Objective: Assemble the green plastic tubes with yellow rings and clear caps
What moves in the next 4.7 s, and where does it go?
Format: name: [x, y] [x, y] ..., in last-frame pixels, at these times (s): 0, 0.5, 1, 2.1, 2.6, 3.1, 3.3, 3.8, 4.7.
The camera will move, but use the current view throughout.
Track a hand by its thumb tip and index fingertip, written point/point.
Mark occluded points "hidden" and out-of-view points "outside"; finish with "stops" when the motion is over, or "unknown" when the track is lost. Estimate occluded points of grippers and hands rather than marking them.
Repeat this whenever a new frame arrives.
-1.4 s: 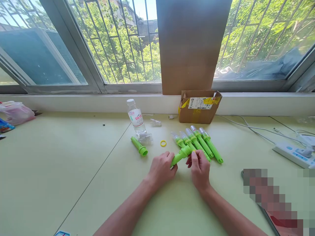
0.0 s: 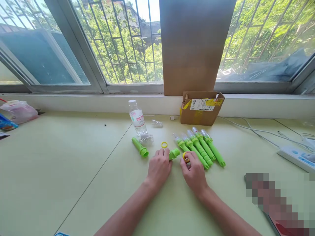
green plastic tube: [170, 157] [167, 152] [169, 153] [170, 155] [171, 152] [175, 159] [175, 159] [180, 161] [178, 157]
yellow ring: [185, 156] [178, 160] [178, 162] [182, 162] [186, 163] [191, 160] [192, 159] [189, 154] [188, 154]
left hand: [168, 160]/[169, 155] [167, 157]/[169, 153] [168, 158]/[168, 155] [170, 159]/[168, 157] [171, 155]/[170, 154] [177, 163]/[173, 163] [177, 165]/[174, 162] [178, 163]/[178, 164] [177, 160]/[175, 161]
right hand: [182, 158]/[182, 161] [181, 160]/[178, 158] [179, 162]/[177, 161] [182, 162]/[185, 169] [185, 160]/[189, 169] [190, 158]/[192, 167] [190, 157]/[191, 163] [189, 155]/[186, 156] [185, 157]/[185, 148]

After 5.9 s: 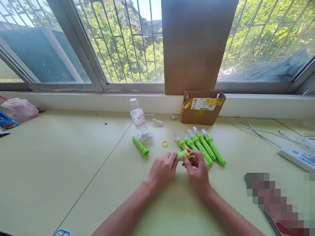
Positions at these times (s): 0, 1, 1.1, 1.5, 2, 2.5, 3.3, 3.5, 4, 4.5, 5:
green plastic tube: [179, 157] [177, 159] [177, 160] [177, 160] [176, 165] [177, 158] [178, 158] stops
yellow ring: [187, 153] [189, 153] [189, 153] [189, 154] [189, 153] [189, 152] [191, 152] stops
left hand: [177, 159]/[176, 161] [183, 162]/[176, 164] [183, 162]/[176, 164] [184, 163]/[177, 164] [184, 161]/[178, 163] [180, 159]/[176, 162] [180, 163]/[176, 158] [178, 159]/[172, 158] stops
right hand: [184, 157]/[187, 155] [185, 156]/[190, 156] [185, 155]/[190, 156] [185, 155]/[192, 158] [185, 155]/[192, 157] [185, 155]/[191, 156] [187, 153]/[193, 156] [188, 153]/[194, 156] [188, 153]/[193, 155] [189, 153]/[194, 156] [190, 154]/[196, 157]

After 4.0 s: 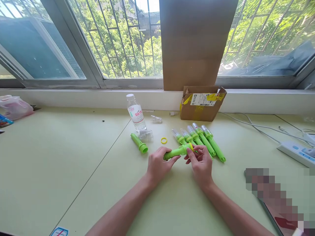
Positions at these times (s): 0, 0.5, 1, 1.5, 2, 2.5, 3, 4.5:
green plastic tube: [177, 152] [177, 154] [178, 153] [181, 151] [180, 152] [183, 154] [183, 157] [178, 152]
yellow ring: [191, 147] [192, 148] [193, 148] [197, 145] [197, 149] [199, 149] [200, 151] [195, 149]
left hand: [178, 156]/[172, 155] [179, 158]/[173, 157] [179, 157]/[174, 155] [177, 155]/[174, 152] [178, 157]/[175, 153] [179, 158]/[177, 154] [182, 162]/[178, 158] [179, 154]/[173, 153]
right hand: [188, 150]/[193, 151] [189, 150]/[194, 153] [190, 150]/[196, 154] [194, 148]/[200, 152] [193, 149]/[197, 153] [196, 152]/[201, 155] [198, 153]/[202, 156] [193, 154]/[197, 154]

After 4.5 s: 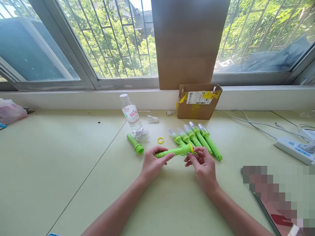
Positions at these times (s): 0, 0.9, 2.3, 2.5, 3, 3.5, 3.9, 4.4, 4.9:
left hand: [175, 154]/[169, 153] [175, 157]/[169, 153] [174, 154]/[168, 154] [173, 152]/[167, 155] [169, 149]/[164, 156] [169, 148]/[165, 157] [168, 149]/[164, 157] [176, 155]/[168, 149] [175, 154]/[167, 157]

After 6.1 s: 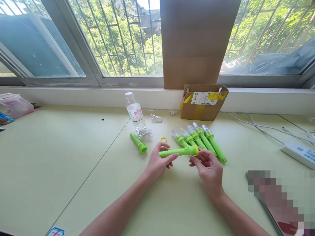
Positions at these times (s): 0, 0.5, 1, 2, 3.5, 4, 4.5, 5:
left hand: [179, 154]/[170, 154] [178, 154]/[170, 159] [178, 155]/[170, 163] [179, 155]/[170, 157] [178, 153]/[171, 155] [179, 156]/[172, 151] [177, 153]/[171, 152] [175, 151]/[170, 153]

